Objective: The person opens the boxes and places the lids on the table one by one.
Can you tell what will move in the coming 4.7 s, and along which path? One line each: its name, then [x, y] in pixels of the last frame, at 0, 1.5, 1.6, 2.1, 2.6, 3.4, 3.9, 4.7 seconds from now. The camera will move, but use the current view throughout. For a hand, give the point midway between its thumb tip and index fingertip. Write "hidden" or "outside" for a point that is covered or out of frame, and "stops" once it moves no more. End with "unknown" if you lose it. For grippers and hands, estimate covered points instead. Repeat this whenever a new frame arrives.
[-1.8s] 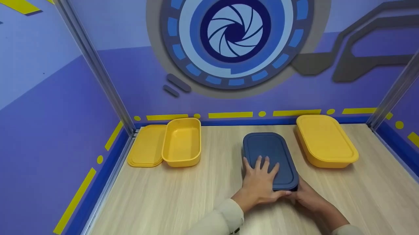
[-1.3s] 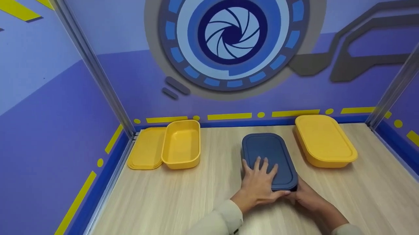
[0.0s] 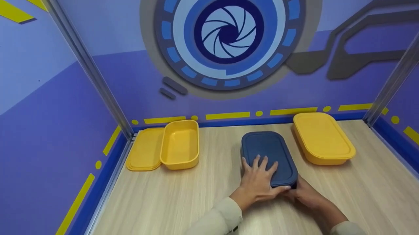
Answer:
dark blue lid: [269, 158] [269, 158] [269, 157] [269, 157] [269, 155] [259, 146] [248, 140] [238, 140]
left hand: [286, 176] [286, 175] [286, 175] [285, 174] [283, 171] [272, 161] [251, 151] [234, 151]
right hand: [284, 179] [285, 176] [287, 176] [282, 172] stops

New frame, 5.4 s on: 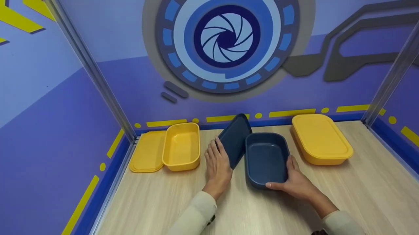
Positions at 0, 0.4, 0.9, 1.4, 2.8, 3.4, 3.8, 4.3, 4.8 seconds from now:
dark blue lid: [234, 142] [229, 145] [225, 153] [223, 152] [211, 150] stops
dark blue box: [267, 160] [267, 160] [267, 159] [267, 160] [247, 147] stops
left hand: [223, 152] [222, 155] [220, 165] [222, 172] [215, 170] [222, 171] [225, 175] [230, 178] [234, 181]

